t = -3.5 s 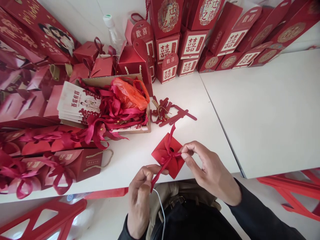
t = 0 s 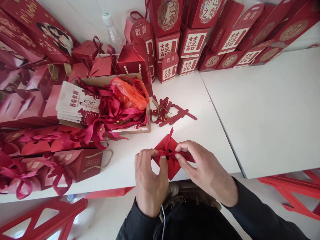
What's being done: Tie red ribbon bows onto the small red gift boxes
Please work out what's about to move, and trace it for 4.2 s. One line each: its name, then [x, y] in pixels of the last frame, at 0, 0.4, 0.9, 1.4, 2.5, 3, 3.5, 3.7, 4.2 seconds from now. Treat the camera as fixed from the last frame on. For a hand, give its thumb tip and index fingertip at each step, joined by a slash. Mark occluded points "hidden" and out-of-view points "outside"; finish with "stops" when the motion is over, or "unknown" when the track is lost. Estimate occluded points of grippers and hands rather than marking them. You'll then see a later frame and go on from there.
left hand: [159, 156]/[160, 159] [157, 153]/[160, 157] [160, 156]/[157, 150] [164, 156]/[163, 153] [161, 156]/[165, 155] [161, 156]/[163, 162] [160, 154]/[162, 153] [163, 155]/[167, 154] [160, 154]/[165, 153]
right hand: [180, 154]/[177, 153] [176, 155]/[173, 149] [179, 154]/[174, 153] [179, 155]/[176, 157] [179, 153]/[175, 156] [178, 149]/[175, 152] [176, 148]/[172, 152] [176, 146]/[175, 150] [176, 150]/[174, 152]

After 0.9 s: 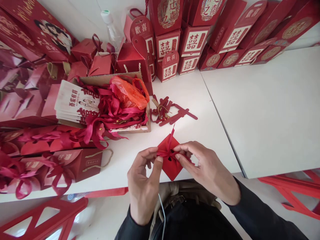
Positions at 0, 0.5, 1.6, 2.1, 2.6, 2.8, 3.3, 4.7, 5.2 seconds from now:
left hand: [160, 156]/[157, 150] [164, 156]/[163, 153] [161, 156]/[165, 155] [161, 156]/[163, 162] [160, 154]/[162, 153] [163, 155]/[167, 154] [161, 154]/[166, 153] [159, 155]/[157, 153] [157, 155]/[156, 154]
right hand: [179, 154]/[174, 152] [179, 155]/[176, 157] [179, 153]/[175, 156] [178, 149]/[175, 152] [176, 148]/[172, 152] [176, 146]/[176, 150] [177, 150]/[174, 152] [182, 150]/[180, 143] [179, 151]/[179, 151]

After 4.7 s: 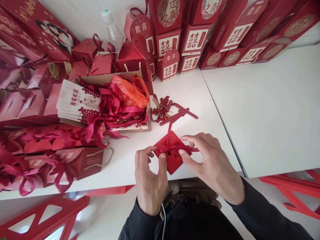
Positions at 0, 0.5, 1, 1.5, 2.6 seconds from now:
small square red gift box: [171, 153] [170, 154] [170, 156] [170, 159] [174, 163]
red satin bow ribbon: [170, 148] [168, 151] [167, 152] [167, 153] [173, 159]
left hand: [159, 154]/[157, 152] [157, 154]/[156, 153] [154, 154]/[153, 151] [151, 151]/[151, 150] [171, 179]/[153, 151]
right hand: [182, 149]/[180, 142] [179, 150]/[179, 150] [178, 147]/[181, 154] [179, 150]/[179, 155] [190, 156]/[187, 152]

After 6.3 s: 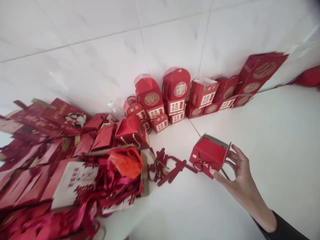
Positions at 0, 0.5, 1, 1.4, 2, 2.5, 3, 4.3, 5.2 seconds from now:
open red box with cord handles: [210, 156] [179, 222] [180, 225] stops
bunch of red and gold handle straps: [167, 167] [167, 167] [167, 167] [167, 167] [167, 167] [167, 167] [163, 177] [145, 155] [131, 160]
orange plastic bag: [126, 162] [126, 162] [126, 162] [126, 162] [114, 165] [128, 164] [124, 159] [114, 158] [121, 164]
right hand: [212, 170]/[231, 147] [209, 218]/[200, 192] [198, 211]/[189, 203] [200, 209]/[193, 204] [196, 188]/[192, 180] [183, 178]/[168, 158] [167, 179]/[163, 174] [147, 147]/[150, 150] [141, 146]/[136, 144]

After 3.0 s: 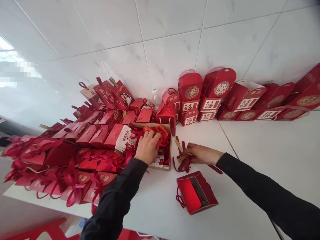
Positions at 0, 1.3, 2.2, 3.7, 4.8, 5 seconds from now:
bunch of red and gold handle straps: [184, 157] [187, 126] [180, 124] [167, 145] [184, 138] [183, 139]
orange plastic bag: [158, 132] [150, 129] [155, 135] [150, 135] stops
left hand: [155, 145]/[160, 138] [160, 150]/[157, 136] [154, 154]/[161, 156] [147, 151]/[158, 147] [146, 147]/[147, 133] [142, 147]/[148, 141]
right hand: [187, 161]/[183, 156] [185, 124]/[186, 127] [182, 121]/[179, 118] [171, 138]/[162, 139] [186, 145]/[184, 136] [186, 142]/[183, 136]

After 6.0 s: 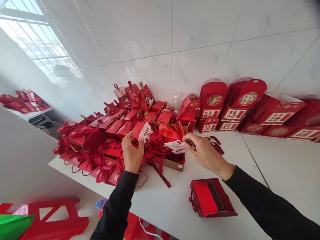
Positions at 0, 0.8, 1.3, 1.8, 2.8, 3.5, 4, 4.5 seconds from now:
orange plastic bag: [171, 132] [171, 132] [171, 132] [171, 132] [187, 129] [263, 138] outside outside
white card with red print: [176, 147] [180, 167] [152, 143] hidden hidden hidden hidden hidden
left hand: [141, 139]/[135, 133] [169, 157]/[170, 154] [145, 139]/[144, 141] unknown
right hand: [183, 143]/[184, 145] [176, 149]/[174, 150] [176, 139]/[169, 145] [172, 148]/[168, 148] [193, 131]/[190, 124] unknown

